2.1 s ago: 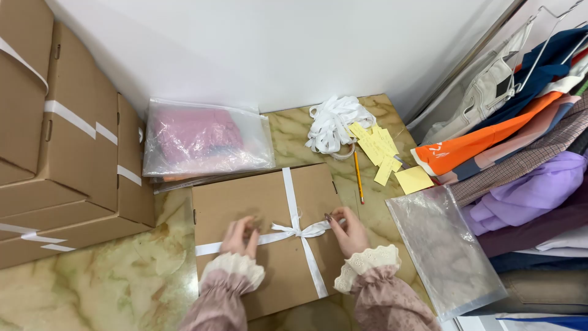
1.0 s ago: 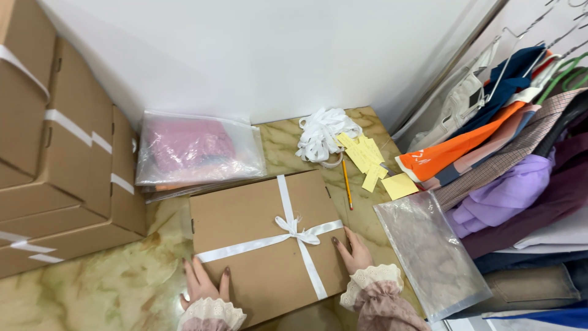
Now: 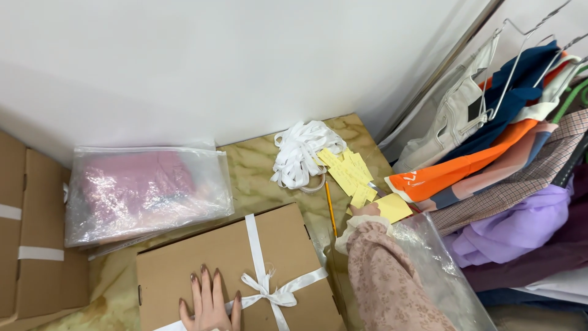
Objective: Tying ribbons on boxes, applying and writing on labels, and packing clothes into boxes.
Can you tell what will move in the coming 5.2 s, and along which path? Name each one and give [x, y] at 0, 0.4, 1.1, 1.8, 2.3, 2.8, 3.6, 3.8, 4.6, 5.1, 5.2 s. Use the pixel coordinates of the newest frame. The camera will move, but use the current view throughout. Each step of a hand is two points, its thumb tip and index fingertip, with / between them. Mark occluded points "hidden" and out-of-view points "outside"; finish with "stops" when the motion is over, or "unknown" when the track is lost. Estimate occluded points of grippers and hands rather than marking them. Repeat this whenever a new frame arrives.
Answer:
yellow paper strip: [359, 197] [360, 196] [348, 204] stops
yellow adhesive label: [393, 208] [393, 208] [393, 208] [393, 208] [391, 204] [391, 202] [391, 203] [393, 203] [317, 259] outside outside
left hand: [237, 292]/[216, 271] [237, 292]/[216, 269] [237, 292]/[217, 269] [239, 292]/[219, 268] [239, 291]/[218, 267] [238, 291]/[219, 267] [239, 291]/[218, 266] [237, 291]/[218, 266] [260, 316]/[248, 287] outside outside
right hand: [348, 202]/[365, 205] [354, 208]/[356, 207] [358, 219]/[358, 208] [359, 205]/[361, 201] [370, 214]/[387, 201] [378, 214]/[385, 204] [380, 219]/[386, 203] [381, 217]/[386, 206] [334, 262]/[328, 265] outside outside

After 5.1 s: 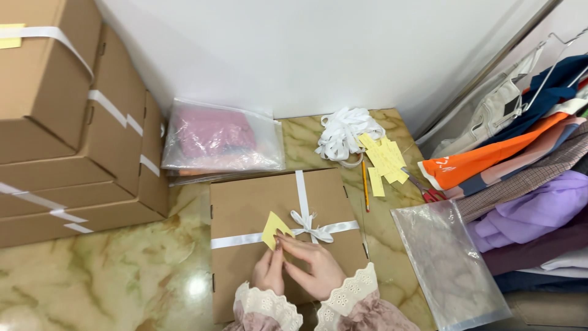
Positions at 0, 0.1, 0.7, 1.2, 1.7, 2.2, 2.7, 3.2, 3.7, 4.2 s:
yellow adhesive label: [277, 232] [273, 239] [260, 244] [256, 244] [258, 250] [263, 253] [260, 259] [258, 259] [259, 257] [261, 252]
left hand: [277, 245]/[286, 243] [270, 244]/[277, 263] [263, 255]/[273, 245] [265, 263]/[266, 240] [263, 262]/[270, 244] [260, 261]/[265, 246] [258, 259]/[262, 247] [252, 259]/[268, 250] [253, 258]/[270, 266] [261, 259]/[266, 272]
right hand: [286, 262]/[275, 239] [280, 276]/[272, 244] [283, 264]/[269, 252] [276, 270]/[264, 246] [275, 271]/[268, 246] [273, 272]/[265, 250] [273, 270]/[264, 252] [272, 268]/[265, 251] [272, 269]/[266, 251] [267, 274]/[265, 251]

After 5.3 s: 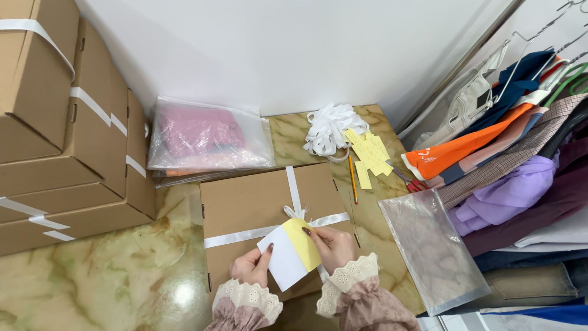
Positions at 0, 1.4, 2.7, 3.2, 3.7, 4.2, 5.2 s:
yellow adhesive label: [304, 242] [248, 219] [247, 225] stops
white backing paper: [282, 258] [199, 255] [209, 252] [214, 250] [278, 240] [386, 199] [376, 185]
left hand: [270, 247]/[271, 265] [185, 258]/[187, 258] [196, 254]/[202, 254] [202, 251]/[206, 251] [267, 237]/[271, 246] [263, 236]/[266, 239] [227, 252]/[220, 244]
right hand: [309, 231]/[305, 234] [250, 225]/[241, 217] [232, 248]/[226, 222] [260, 228]/[266, 205] [287, 237]/[293, 243] [393, 203]/[394, 209] [281, 243]/[283, 228]

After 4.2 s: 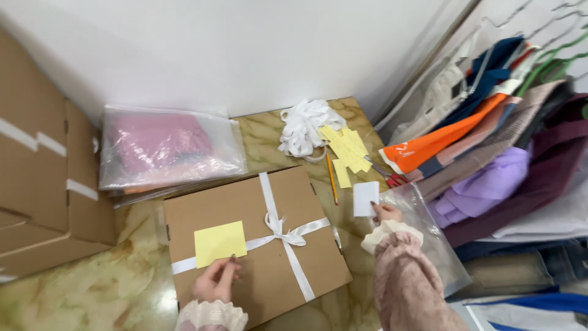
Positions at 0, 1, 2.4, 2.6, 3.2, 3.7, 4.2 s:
white ribbon with bow: [279, 235] [268, 243] [257, 247] [254, 247] [253, 250] [247, 246] [273, 242]
white backing paper: [366, 199] [357, 187] stops
left hand: [233, 260]/[237, 262] [196, 278]/[187, 270] [205, 279]/[202, 264] [207, 277]/[205, 262] [219, 274]/[227, 256] [201, 269]/[195, 245] [208, 263]/[200, 243]
right hand: [372, 202]/[374, 209] [256, 261]/[257, 244] [238, 248]/[246, 253] [239, 247]/[246, 252] [247, 260]/[248, 255] [248, 246]/[247, 240] [231, 264]/[226, 239]

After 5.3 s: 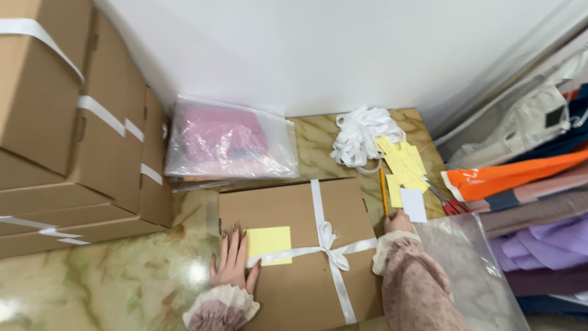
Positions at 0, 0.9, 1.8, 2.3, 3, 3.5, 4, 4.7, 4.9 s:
cardboard box: [300, 254] [320, 254] stops
yellow pencil: [384, 192] [405, 206] [275, 273] [311, 261] [306, 237] [305, 243] [300, 238] stops
left hand: [260, 260]/[245, 234] [273, 288]/[242, 267] [280, 279]/[284, 294] [280, 288]/[281, 290] [276, 281]/[262, 255] stops
right hand: [387, 217]/[390, 218] [404, 235]/[406, 238] [301, 287]/[299, 275] [299, 248]/[298, 268] [275, 222]/[271, 241] [268, 227]/[267, 233] [266, 229]/[276, 243] stops

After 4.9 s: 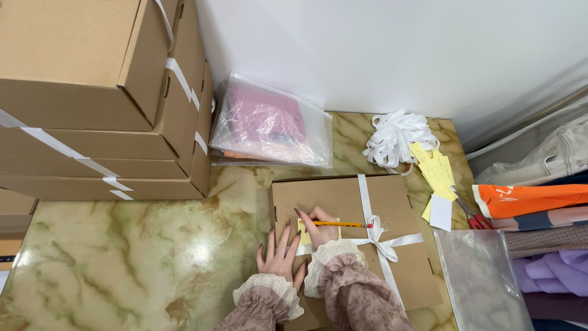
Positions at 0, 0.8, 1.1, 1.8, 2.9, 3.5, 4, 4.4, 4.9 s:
yellow pencil: [338, 223] [339, 223] [340, 224] [342, 224] [344, 223] [346, 223] [360, 218] [352, 230] [352, 224]
right hand: [300, 212]/[313, 227] [304, 211]/[316, 228] [304, 211]/[318, 227] [307, 209]/[319, 228] [309, 207]/[320, 227] [313, 208]/[321, 227] [323, 202]/[318, 210] [318, 208]/[313, 217] [315, 210]/[324, 227]

